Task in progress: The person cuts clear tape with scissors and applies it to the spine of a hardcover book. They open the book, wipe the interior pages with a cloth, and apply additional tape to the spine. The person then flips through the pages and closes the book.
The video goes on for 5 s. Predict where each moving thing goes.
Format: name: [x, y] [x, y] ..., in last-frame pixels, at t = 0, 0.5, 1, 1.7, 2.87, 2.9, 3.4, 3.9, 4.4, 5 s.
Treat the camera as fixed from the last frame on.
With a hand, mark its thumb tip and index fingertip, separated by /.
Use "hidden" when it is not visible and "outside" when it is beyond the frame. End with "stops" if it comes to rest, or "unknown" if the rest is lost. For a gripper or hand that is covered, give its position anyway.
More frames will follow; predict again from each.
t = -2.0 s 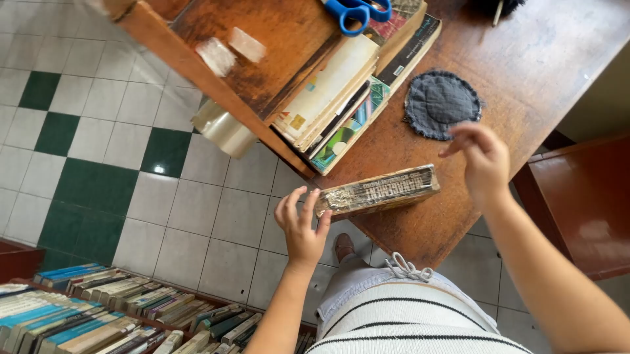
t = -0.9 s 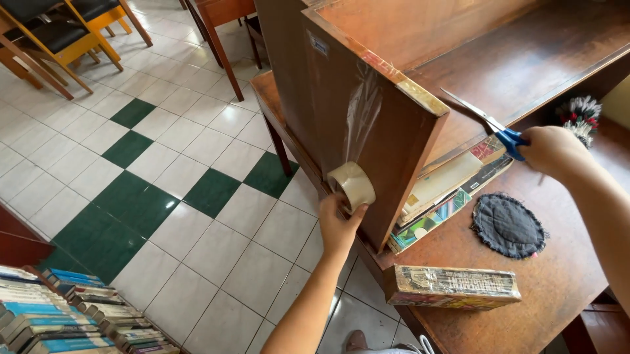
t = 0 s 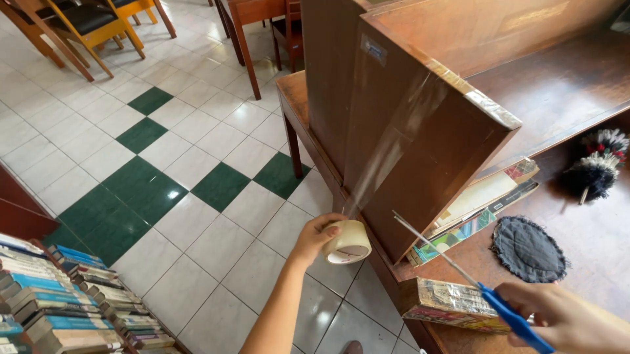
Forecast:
blue-handled scissors: [482, 289] [404, 284] [393, 269] [360, 242] [513, 43] [511, 43] [497, 55] [500, 53] [514, 50] [507, 96]
roll of clear tape: [346, 242] [330, 241] [337, 243] [349, 278] [418, 184] [419, 185] [415, 210] [407, 207] [385, 190] [408, 208]
left hand: [340, 228]/[346, 219] [336, 231]/[334, 224] [345, 228]/[342, 220] [364, 276]/[357, 265] [407, 140]/[378, 177] [407, 140]/[379, 177] [411, 169]/[405, 189] [400, 169]/[395, 195] [382, 150]/[359, 186] [390, 166]/[399, 162]
right hand: [496, 331]/[504, 323] [417, 310]/[425, 316] [397, 303]/[414, 297] [363, 269]/[376, 255] [499, 101]/[503, 94] [496, 104]/[500, 99] [494, 107]/[506, 105] [481, 101]/[481, 92] [477, 91]/[507, 99] [486, 137]/[486, 133]

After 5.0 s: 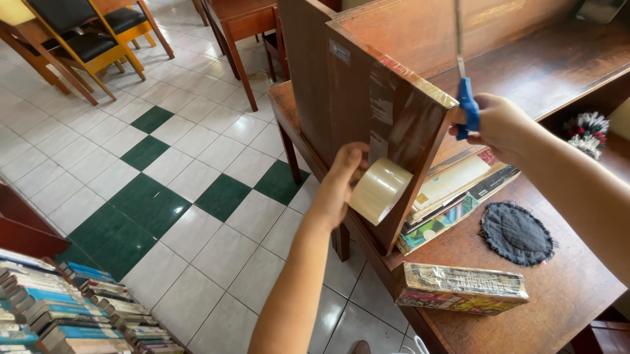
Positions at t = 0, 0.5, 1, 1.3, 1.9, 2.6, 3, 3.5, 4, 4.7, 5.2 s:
blue-handled scissors: [464, 84] [618, 152] outside [621, 216] [418, 283] [348, 214] [566, 180] [488, 122] [554, 127] stops
strip of clear tape: hidden hidden hidden hidden [305, 186] [282, 188] [297, 283] [405, 316] [477, 340] [484, 305] [478, 296]
left hand: [356, 153]/[370, 151] [379, 120]/[371, 111] [369, 124]/[361, 114] [363, 181]/[371, 169] [295, 206]/[295, 191] [274, 215]/[267, 204] [291, 304]/[286, 295] [404, 312]/[397, 305] [466, 345]/[473, 335] [458, 301]/[454, 269] [451, 301]/[453, 274]
right hand: [448, 122]/[449, 119] [580, 165]/[571, 162] [629, 225]/[612, 221] [590, 244]/[574, 237] [434, 344]/[432, 321] [369, 253]/[384, 268] [588, 217]/[572, 220] [485, 142]/[492, 138] [484, 349]/[475, 321] [513, 310]/[508, 290] [512, 308]/[512, 283]

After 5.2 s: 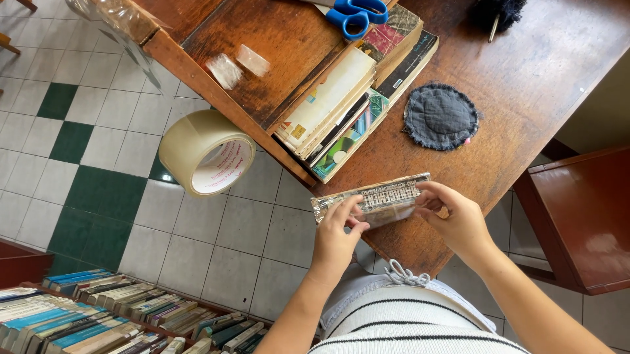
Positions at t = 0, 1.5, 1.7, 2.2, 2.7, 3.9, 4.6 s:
left hand: [365, 224]/[360, 198] [353, 225]/[354, 217] [353, 223]/[354, 212] [355, 220]/[356, 210] [365, 216]/[359, 198] [363, 221]/[353, 187] [361, 215]/[352, 195]
right hand: [422, 212]/[420, 187] [413, 211]/[418, 207] [413, 210]/[418, 205] [412, 207]/[416, 202] [402, 216]/[415, 196] [412, 212]/[414, 167] [405, 216]/[406, 182]

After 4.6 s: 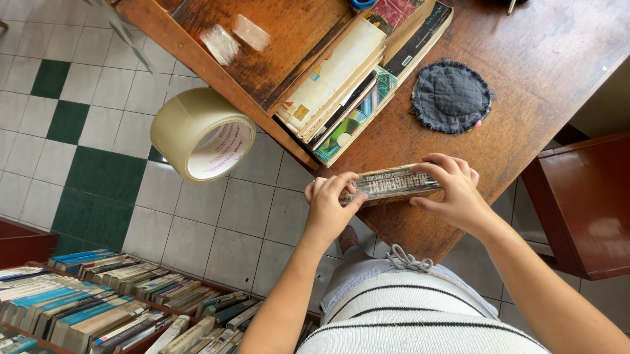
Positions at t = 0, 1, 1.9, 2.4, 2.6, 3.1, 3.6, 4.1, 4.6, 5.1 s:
worn book with colorful cover: [382, 185] [382, 184] [379, 186] [377, 183] [380, 189] [394, 203] stops
left hand: [366, 201]/[356, 181] [354, 189]/[363, 185] [357, 199]/[355, 183] [336, 206]/[310, 176] [338, 209]/[312, 183] [350, 212]/[329, 210] [347, 234]/[355, 227] [349, 229]/[354, 225] [346, 229]/[344, 218] [344, 235]/[345, 225]
right hand: [412, 202]/[413, 167] [418, 175]/[423, 160] [411, 171]/[423, 149] [435, 197]/[423, 159] [433, 201]/[430, 167] [449, 195]/[449, 180] [463, 209]/[461, 197] [459, 197]/[456, 187] [460, 197]/[451, 173] [461, 197]/[450, 173]

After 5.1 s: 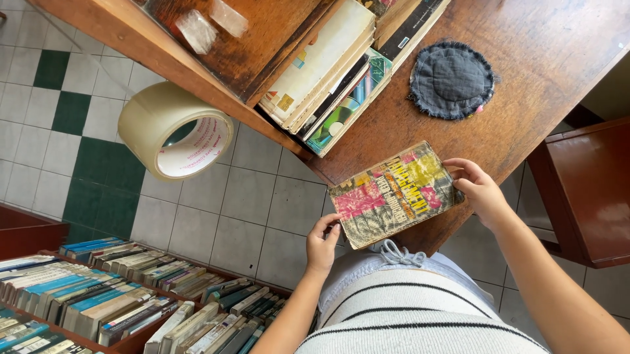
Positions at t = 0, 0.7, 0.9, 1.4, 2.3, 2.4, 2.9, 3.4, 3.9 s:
blue-handled scissors: hidden hidden hidden hidden outside outside outside outside [229, 176]
strip of clear tape: hidden hidden hidden hidden hidden hidden [119, 46] [56, 41] [79, 83]
left hand: [338, 225]/[338, 215] [338, 215]/[338, 211] [335, 205]/[333, 205] [321, 180]/[317, 178] [126, 141]/[142, 114] [118, 99]/[124, 75] [76, 17]/[100, 22] [64, 75]/[63, 12] [80, 120]/[85, 109]
right hand: [457, 186]/[447, 160] [455, 187]/[444, 161] [457, 176]/[446, 156] [436, 154]/[439, 122] outside outside outside [315, 19]/outside [266, 187]/[299, 209]

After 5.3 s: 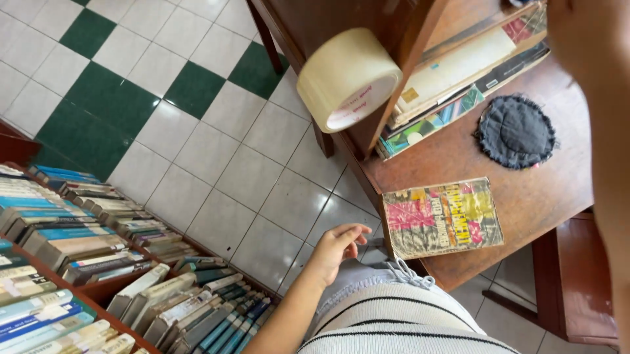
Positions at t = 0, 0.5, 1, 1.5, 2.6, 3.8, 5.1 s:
worn book with colorful cover: [442, 218] [442, 218] [442, 218] [442, 218] [442, 218] [442, 218] [458, 213]
strip of clear tape: [372, 241] [408, 240] [424, 239] [418, 238] [393, 225] [389, 223] [398, 232]
left hand: [358, 228]/[367, 228] [402, 237]/[404, 234] [389, 242]/[383, 231] [387, 230]/[380, 223] [385, 222]/[385, 231] [390, 225]/[381, 230] [381, 219]/[379, 229]
right hand: [549, 9]/[546, 12] [417, 242]/[415, 236] [461, 231]/[460, 228] [448, 227]/[445, 228] [402, 222]/[406, 208] [401, 228]/[400, 221] [429, 232]/[420, 225]

